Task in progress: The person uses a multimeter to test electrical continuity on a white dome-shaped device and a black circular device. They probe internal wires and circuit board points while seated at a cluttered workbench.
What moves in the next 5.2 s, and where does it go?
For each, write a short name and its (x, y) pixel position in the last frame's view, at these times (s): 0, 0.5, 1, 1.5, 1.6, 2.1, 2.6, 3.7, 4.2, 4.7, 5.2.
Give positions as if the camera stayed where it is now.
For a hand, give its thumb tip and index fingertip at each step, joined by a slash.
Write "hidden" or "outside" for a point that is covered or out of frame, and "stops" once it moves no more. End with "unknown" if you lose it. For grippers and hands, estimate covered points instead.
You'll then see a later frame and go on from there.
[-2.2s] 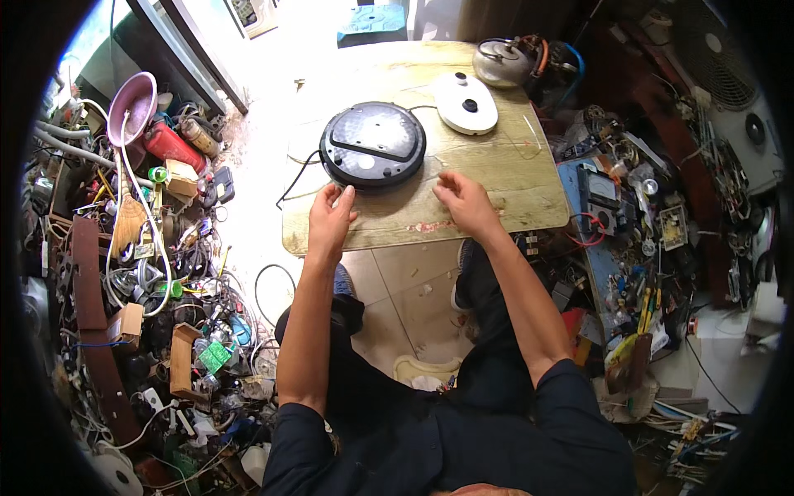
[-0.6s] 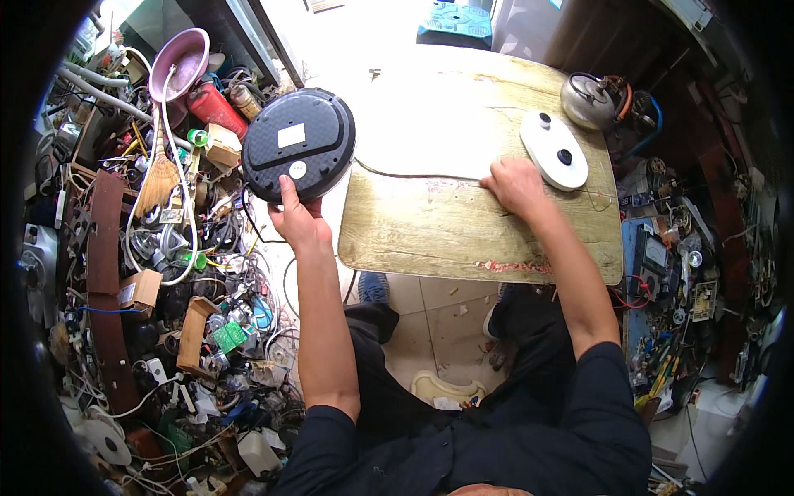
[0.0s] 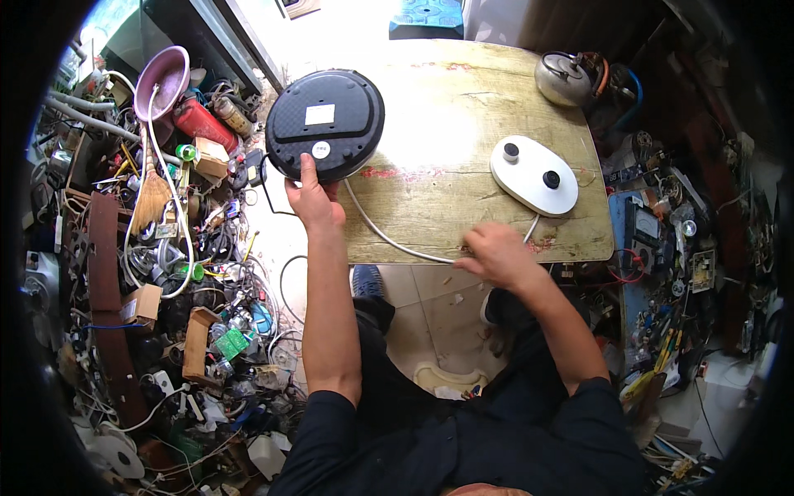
black round appliance base: (325, 125) (356, 118) (401, 116) stops
white oval kettle base with cord: (533, 175) (533, 177) (540, 174) (552, 176) (552, 176) (535, 172) (570, 173) (507, 196) (493, 200) (512, 212) (523, 221)
left hand: (304, 155)/(296, 153) (326, 140)/(312, 134) (361, 131)/(359, 129) (439, 232)/(441, 242) (464, 291)/(471, 296) (515, 363)/(510, 374) (508, 395)/(501, 394) (496, 250)/(491, 248) (494, 251)/(483, 235) (494, 263)/(484, 234) (497, 272)/(490, 239)
right hand: (459, 265)/(475, 248) (460, 317)/(449, 317) (476, 351)/(467, 341) (500, 328)/(487, 314) (505, 283)/(497, 266) (533, 204)/(538, 167) (610, 179)/(589, 162) (557, 202)/(525, 186) (549, 211)/(509, 198) (540, 220)/(509, 210) (539, 224)/(508, 222)

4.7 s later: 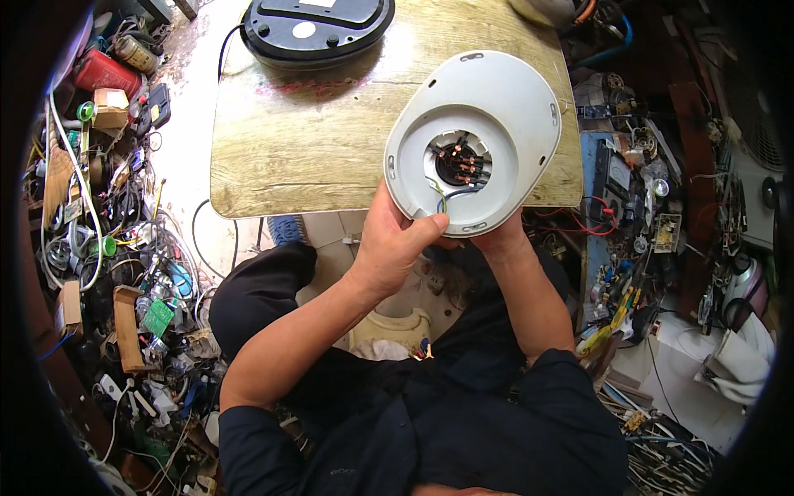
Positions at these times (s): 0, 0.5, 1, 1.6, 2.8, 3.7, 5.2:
white oval kettle base with cord: (473, 143) (488, 157) (488, 158) (487, 158) (446, 122) (453, 120) (457, 124)
left hand: (443, 214)/(426, 168) (446, 225)/(434, 176) (453, 224)/(437, 173) (456, 224)/(440, 179) (414, 178)/(409, 163) (420, 189)/(408, 162) (421, 191)/(411, 161)
right hand: (505, 155)/(461, 137) (503, 158)/(458, 152) (506, 163)/(462, 153) (514, 162)/(463, 156) (517, 135)/(468, 126) (507, 136)/(496, 127) (510, 139)/(497, 130)

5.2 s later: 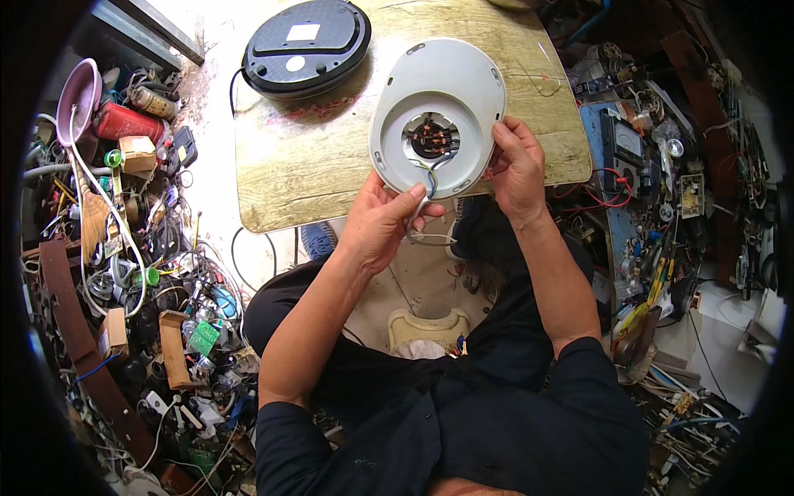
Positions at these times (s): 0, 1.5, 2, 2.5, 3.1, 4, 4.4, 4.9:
white oval kettle base with cord: (438, 118) (493, 163) (486, 152) (468, 139) (475, 139) (427, 128) (414, 119) (417, 119)
left hand: (421, 185)/(412, 161) (428, 213)/(464, 201) (416, 204)/(422, 170) (399, 178)/(414, 177) (401, 177)/(420, 176) (373, 153)/(379, 153) (367, 143)/(368, 141) (374, 153)/(350, 126)
right hand: (499, 124)/(488, 118) (561, 115)/(526, 79) (576, 102)/(527, 84) (545, 110)/(510, 97) (546, 121)/(519, 97) (583, 184)/(574, 186) (560, 210)/(565, 204) (635, 222)/(626, 210)

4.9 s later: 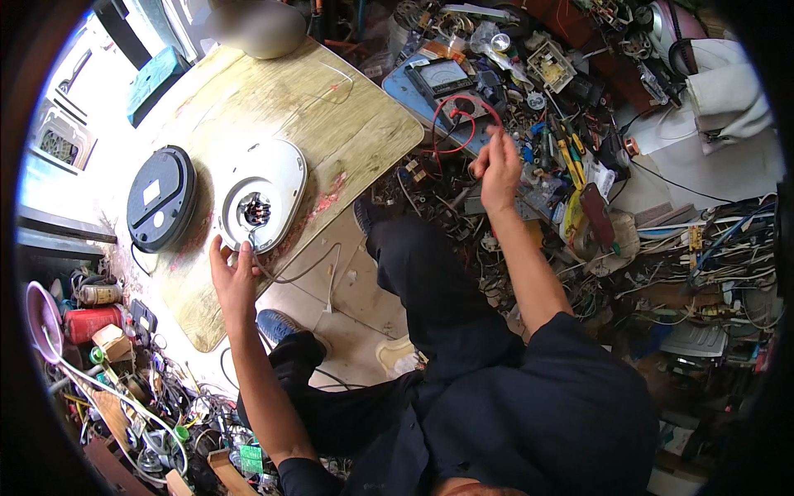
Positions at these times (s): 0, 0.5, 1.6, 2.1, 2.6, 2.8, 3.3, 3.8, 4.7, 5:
analog multimeter: (447, 89) (447, 89) (438, 86) (374, 126) (318, 96) stops
grey test probe with red lead: (494, 134) (295, 165) (356, 318) (359, 316) (362, 317) (356, 315) (368, 320) (381, 311) (327, 311) (350, 350)
thin white strip: (336, 71) (336, 71) (336, 71) (336, 71) (336, 60) (336, 57) (336, 49) (359, 22) hidden hidden
left hand: (245, 244)/(224, 234) (261, 249)/(243, 232) (357, 298)/(348, 304) (358, 299)/(349, 305) (360, 300)/(351, 303) (356, 299)/(347, 301) (371, 304)/(361, 303) (380, 295)/(369, 292) (342, 289)/(328, 279) (361, 326)/(344, 303)
right hand: (496, 136)/(483, 132) (286, 162)/(264, 136) (431, 103)/(448, 54) (372, 143)/(369, 85) (304, 110)/(323, 68) (308, 76)/(329, 59) (344, 52)/(351, 53) (358, 34)/(362, 38) (383, 236)/(380, 227) (347, 316)/(336, 302)

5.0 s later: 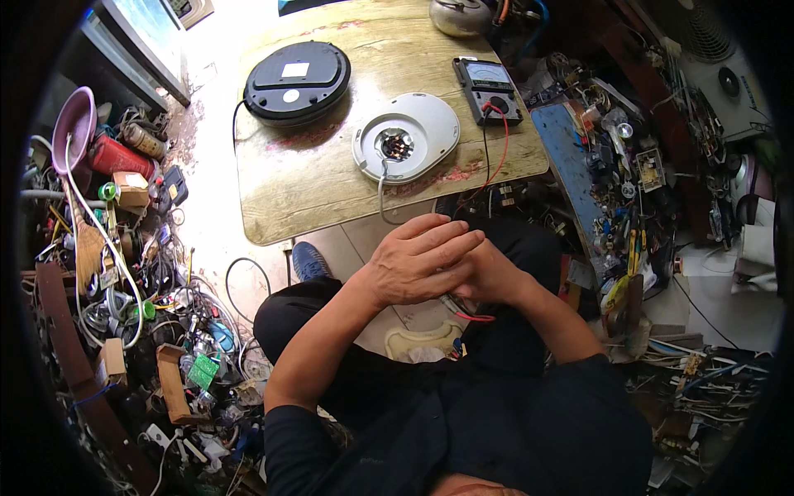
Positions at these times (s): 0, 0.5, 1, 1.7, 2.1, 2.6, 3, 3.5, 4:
grey test probe with red lead: (449, 304) (418, 266) (467, 214) (511, 180) (493, 188) (486, 167) (452, 165) (426, 160) (391, 200)
grey test probe with black lead: hidden (428, 251) (452, 204) (501, 182) (489, 190) (478, 185) (447, 174) (420, 168) (382, 164)
left hand: (472, 286)/(469, 259) (439, 251)/(447, 206) (401, 237)/(383, 203) (366, 272)/(360, 281) (359, 275)/(350, 276) (377, 274)/(374, 260) (322, 139)/(340, 138) (331, 159)/(341, 152) (342, 161)/(348, 149)
right hand: (438, 277)/(437, 261) (431, 211)/(429, 199) (451, 200)/(449, 179) (484, 187)/(471, 172) (469, 188)/(456, 171) (461, 166)/(455, 161) (433, 157)/(432, 137) (414, 161)/(404, 150) (386, 200)/(377, 175)

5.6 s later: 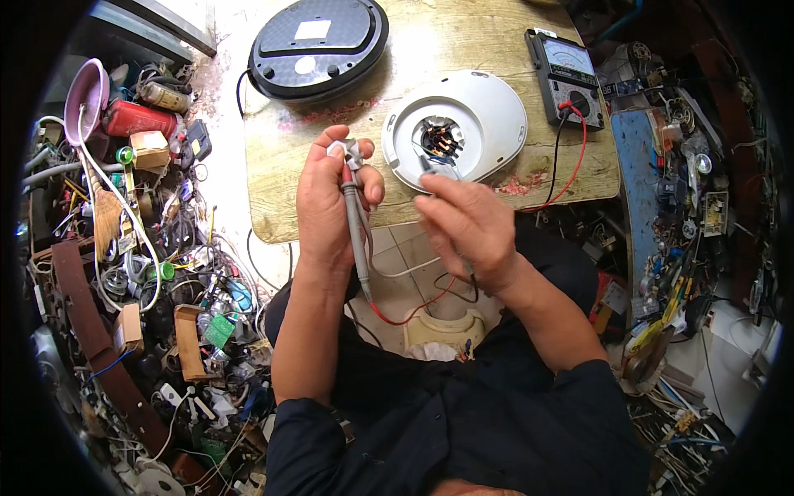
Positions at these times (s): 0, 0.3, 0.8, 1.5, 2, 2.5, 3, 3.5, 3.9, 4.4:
grey test probe with red lead: (356, 233) (380, 227) (403, 238) (407, 254) (407, 268) stops
grey test probe with black lead: (447, 217) (469, 210) (501, 182) (505, 177) (509, 175) (509, 180) (498, 185) (493, 186) (501, 182) (500, 177)
left hand: (334, 147)/(345, 129) (359, 145)/(367, 131) (394, 149)/(395, 136) (405, 161)/(407, 145) (409, 169)/(411, 152) stops
right hand: (431, 215)/(424, 198) (452, 201)/(451, 184) (479, 180)/(474, 155) (482, 170)/(486, 158) (488, 167)/(490, 163) (486, 170)/(487, 161) (476, 179)/(480, 169) (471, 178)/(475, 169) (477, 173)/(482, 164) (479, 169)/(483, 159)

